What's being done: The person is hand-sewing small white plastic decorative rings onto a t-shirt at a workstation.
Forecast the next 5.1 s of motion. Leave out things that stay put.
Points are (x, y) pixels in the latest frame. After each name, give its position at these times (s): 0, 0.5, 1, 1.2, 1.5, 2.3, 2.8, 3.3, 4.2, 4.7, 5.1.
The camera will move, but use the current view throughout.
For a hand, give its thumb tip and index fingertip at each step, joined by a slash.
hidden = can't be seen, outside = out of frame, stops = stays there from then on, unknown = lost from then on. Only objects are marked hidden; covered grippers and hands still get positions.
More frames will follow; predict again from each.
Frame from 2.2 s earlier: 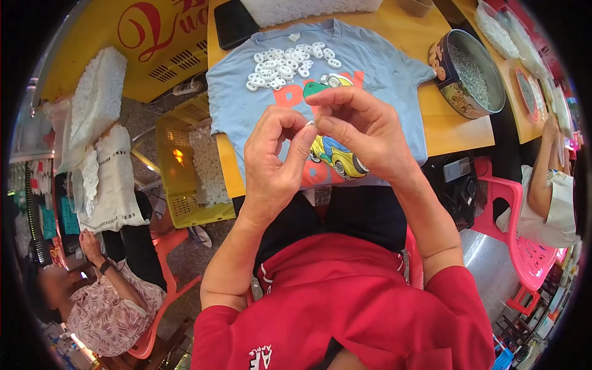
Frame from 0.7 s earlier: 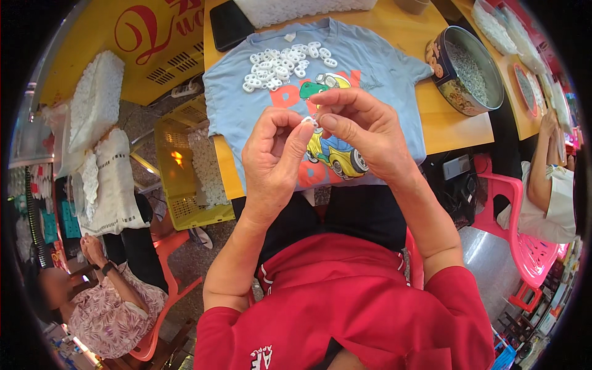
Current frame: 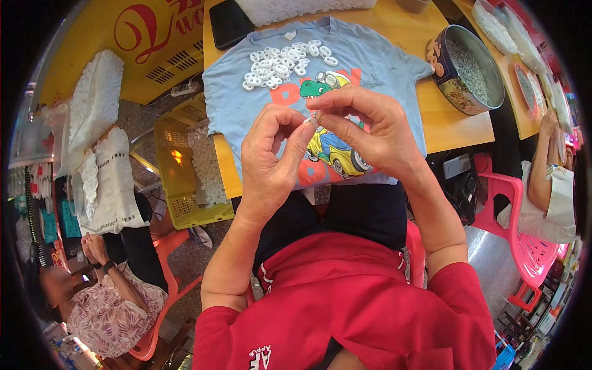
small white plastic two-ring insert: (311, 121) (314, 118) (308, 124) (310, 126) (312, 135) (323, 137) (324, 124) (324, 133) (308, 120) (317, 145) (320, 143)
left hand: (311, 128)/(303, 127) (314, 126)/(308, 126) (309, 130)/(305, 131) (308, 131)/(309, 131) (308, 138)/(309, 142) (322, 141)/(321, 148) (315, 123)/(321, 136) (316, 134)/(324, 142) (300, 120)/(307, 134) (308, 147)/(315, 157) (309, 145)/(315, 153)
right hand: (327, 121)/(317, 101) (326, 126)/(311, 107) (328, 128)/(329, 119) (327, 131)/(331, 124) (331, 141)/(337, 136) (332, 150)/(342, 148) (338, 139)/(342, 133) (336, 138)/(341, 137) (333, 125)/(339, 124) (326, 146)/(333, 147) (329, 144)/(334, 146)

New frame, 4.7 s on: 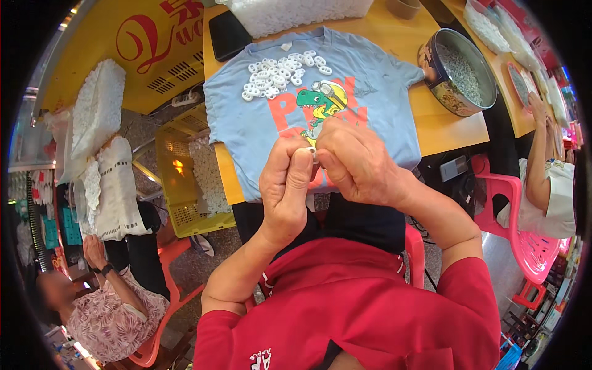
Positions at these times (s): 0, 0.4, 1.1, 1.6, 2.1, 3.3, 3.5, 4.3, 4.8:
small white plastic two-ring insert: (312, 151) (315, 149) (308, 137) (274, 131) (268, 128) (293, 123) stops
white oval plastic shell with holes: (326, 70) (326, 70) (326, 70) (326, 70) (319, 74) (306, 114) (307, 114) (304, 112) (299, 116)
left hand: (303, 153)/(311, 162) (305, 151)/(310, 159) (303, 143)/(310, 151) (267, 132)/(276, 144) (261, 129)/(270, 138) (288, 127)/(295, 135) (286, 126)/(293, 133) (287, 127)/(290, 130) (291, 128)/(292, 133)
right hand: (320, 152)/(327, 152) (323, 150)/(329, 152) (312, 138)/(319, 143) (336, 62)/(338, 58) (324, 73)/(316, 65) (320, 114)/(320, 112) (322, 111)/(322, 108) (316, 117)/(312, 100) (311, 124)/(309, 109)

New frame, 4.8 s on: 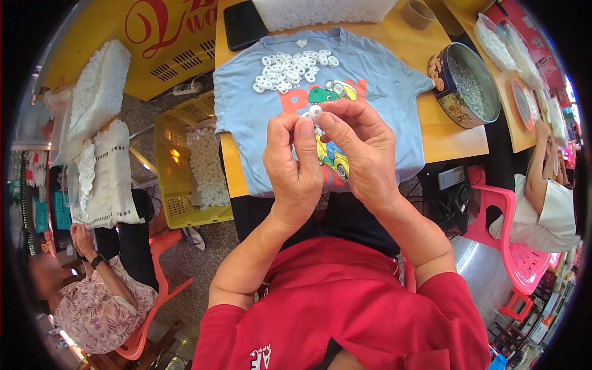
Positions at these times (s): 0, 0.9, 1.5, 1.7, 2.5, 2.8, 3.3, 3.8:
small white plastic two-ring insert: (307, 117) (308, 123) (303, 157) (300, 171) hidden hidden hidden hidden
white oval plastic shell with holes: (315, 112) (314, 121) (302, 141) (301, 163) (282, 157) (167, 169) hidden hidden
left hand: (306, 124)/(306, 128) (304, 129)/(308, 136) (278, 142)/(324, 105) (287, 188)/(332, 124) (250, 151)/(297, 115) (272, 145)/(298, 121) (265, 141)/(292, 125) (277, 135)/(294, 124)
right hand: (327, 121)/(325, 107) (325, 128)/(314, 112) (317, 144)/(303, 132) (316, 163)/(299, 151) (295, 153)/(282, 142) (210, 179)/(198, 165) (324, 71)/(321, 66) (323, 67)/(323, 60)

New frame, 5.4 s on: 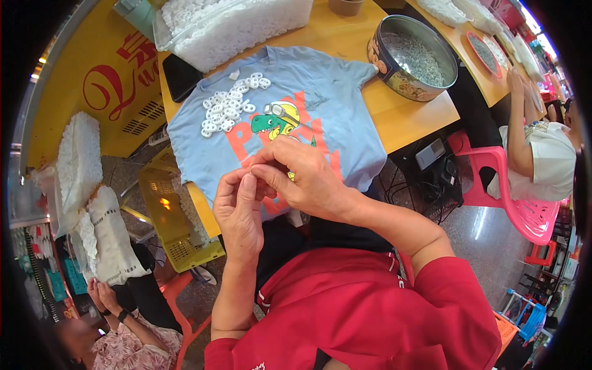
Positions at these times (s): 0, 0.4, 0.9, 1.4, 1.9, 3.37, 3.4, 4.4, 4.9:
small white plastic two-ring insert: hidden (264, 168) (256, 162) (253, 163) (256, 163) (240, 155) (238, 155) (250, 171) (249, 172)
left hand: (248, 177)/(253, 170) (264, 176)/(263, 171) (250, 166)/(251, 162) (247, 165)/(248, 163) (250, 166)/(251, 163) (233, 160)/(235, 155) (233, 161)/(235, 155) (250, 179)/(247, 169) (250, 178)/(249, 171)
right hand: (260, 170)/(259, 163) (275, 167)/(280, 162) (331, 87)/(332, 84) (335, 70)/(336, 66) (327, 78)/(331, 73) (301, 104)/(297, 97) (294, 110)/(290, 103) (262, 164)/(255, 149) (260, 168)/(251, 150)

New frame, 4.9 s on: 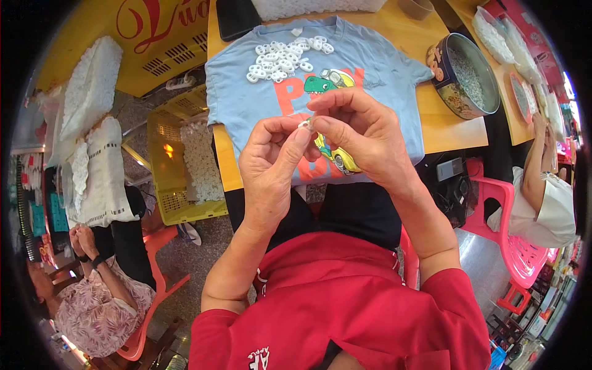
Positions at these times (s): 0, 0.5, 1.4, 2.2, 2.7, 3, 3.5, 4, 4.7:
small white plastic two-ring insert: (304, 125) (305, 126) (302, 124) (316, 152) (304, 127) (296, 132) (312, 147) (307, 139) (306, 139)
left hand: (302, 132)/(301, 124) (303, 135)/(300, 130) (299, 130)/(299, 125) (309, 152)/(316, 157) (302, 133)/(310, 136) (285, 128)/(292, 149) (300, 142)/(310, 154) (303, 143)/(310, 140) (300, 143)/(307, 154)
right hand: (320, 123)/(313, 103) (320, 127)/(311, 101) (319, 124)/(311, 114) (329, 154)/(341, 146) (311, 135)/(318, 139) (322, 127)/(325, 126) (322, 143)/(328, 139) (313, 142)/(315, 143) (308, 140)/(314, 142)

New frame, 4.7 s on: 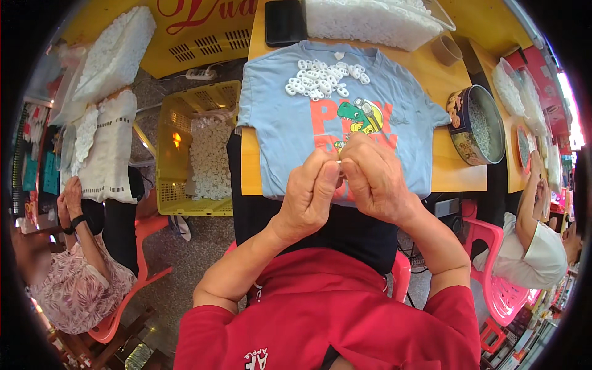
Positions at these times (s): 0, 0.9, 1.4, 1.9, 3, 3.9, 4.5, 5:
small white plastic two-ring insert: (339, 162) (312, 138) (316, 145) (320, 147) (318, 146) (317, 150) (324, 163) hidden
white oval plastic shell with holes: hidden (349, 84) (337, 127) (332, 133) (328, 146) (323, 148) (325, 154) (319, 173)
left hand: (333, 164)/(335, 175) (305, 134)/(308, 155) (309, 144)/(315, 161) (316, 148)/(317, 159) (314, 148)/(314, 161) (315, 152)/(313, 167) (320, 159)/(338, 123) (316, 188)/(349, 150)
right hand: (340, 164)/(345, 166) (348, 90)/(352, 84) (353, 120)/(348, 120) (352, 135)/(347, 129) (334, 160)/(333, 135) (330, 160)/(326, 141) (339, 158)/(328, 144) (337, 177)/(323, 158)

